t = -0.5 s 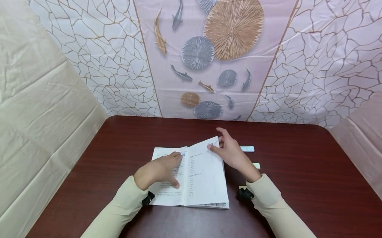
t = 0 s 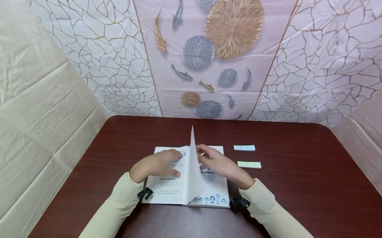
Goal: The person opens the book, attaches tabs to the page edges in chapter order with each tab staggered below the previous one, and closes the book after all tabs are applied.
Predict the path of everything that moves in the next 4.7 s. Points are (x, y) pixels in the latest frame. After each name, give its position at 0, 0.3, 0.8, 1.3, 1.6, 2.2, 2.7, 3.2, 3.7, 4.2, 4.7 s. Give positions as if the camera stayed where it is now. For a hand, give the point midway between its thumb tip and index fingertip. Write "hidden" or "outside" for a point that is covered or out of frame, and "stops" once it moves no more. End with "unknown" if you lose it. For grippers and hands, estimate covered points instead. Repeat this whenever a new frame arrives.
left hand: (184, 164) (179, 154) (162, 136) (174, 153) (182, 166) (186, 169) stops
right hand: (197, 151) (189, 171) (188, 183) (190, 183) (190, 183) (191, 183) (197, 174) (211, 156) (214, 155) (217, 152) (216, 137)

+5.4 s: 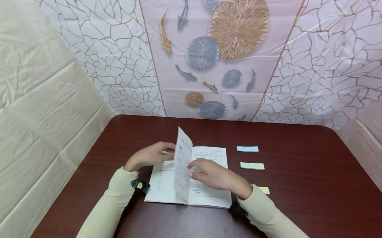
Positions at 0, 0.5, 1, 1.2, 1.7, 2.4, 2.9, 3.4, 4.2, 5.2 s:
left hand: (182, 152) (170, 153) (164, 159) (165, 157) (179, 160) (189, 168) stops
right hand: (192, 169) (190, 179) (190, 180) (191, 181) (192, 179) (194, 179) (193, 179) (198, 172) (218, 155) (219, 156)

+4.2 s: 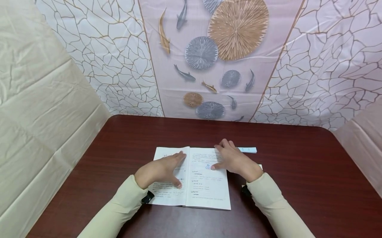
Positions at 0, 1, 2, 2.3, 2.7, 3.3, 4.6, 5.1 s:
right hand: (217, 156) (218, 157) (189, 174) (186, 180) (186, 184) (191, 180) (213, 162) (218, 157)

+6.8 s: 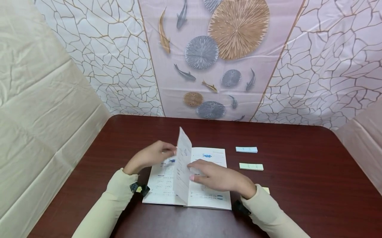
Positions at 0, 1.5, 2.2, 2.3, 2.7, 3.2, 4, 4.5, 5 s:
left hand: (180, 152) (172, 155) (187, 170) (187, 170) (187, 170) (187, 170) (187, 170) (187, 165) (174, 138)
right hand: (192, 169) (189, 182) (191, 184) (191, 183) (202, 168) (215, 157) (215, 154) (204, 145) (187, 175)

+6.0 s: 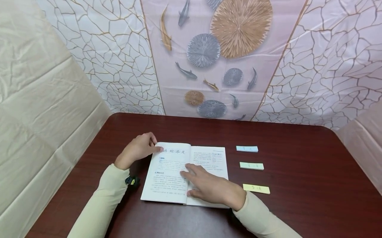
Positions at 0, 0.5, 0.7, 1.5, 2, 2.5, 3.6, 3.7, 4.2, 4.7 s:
blue sticky tab pad: (247, 149) (247, 149) (247, 149) (247, 149) (247, 149) (247, 150) (215, 167) (209, 172) (204, 180) (204, 181)
left hand: (163, 147) (181, 160) (186, 168) (189, 170) (190, 170) (190, 170) (190, 170) (191, 170) (191, 170) (199, 177)
right hand: (188, 182) (190, 180) (191, 180) (206, 157) (245, 145) (250, 151) (219, 167) (215, 173) (209, 182) (210, 183)

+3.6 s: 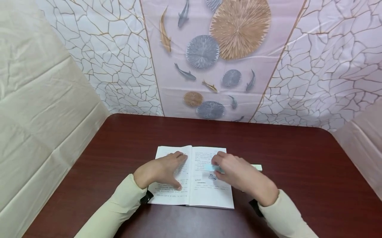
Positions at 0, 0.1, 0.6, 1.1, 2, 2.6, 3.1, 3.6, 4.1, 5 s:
blue sticky tab pad: (214, 168) (208, 173) (203, 181) (202, 182) (203, 181) (203, 181) (203, 181) stops
left hand: (189, 171) (189, 171) (189, 171) (198, 178) (198, 181) (198, 181) (198, 181) (198, 181) (199, 183) (202, 183)
right hand: (218, 168) (214, 174) (208, 183) (208, 184) (219, 180) (215, 181) (210, 180) (206, 182) (204, 182) (209, 181)

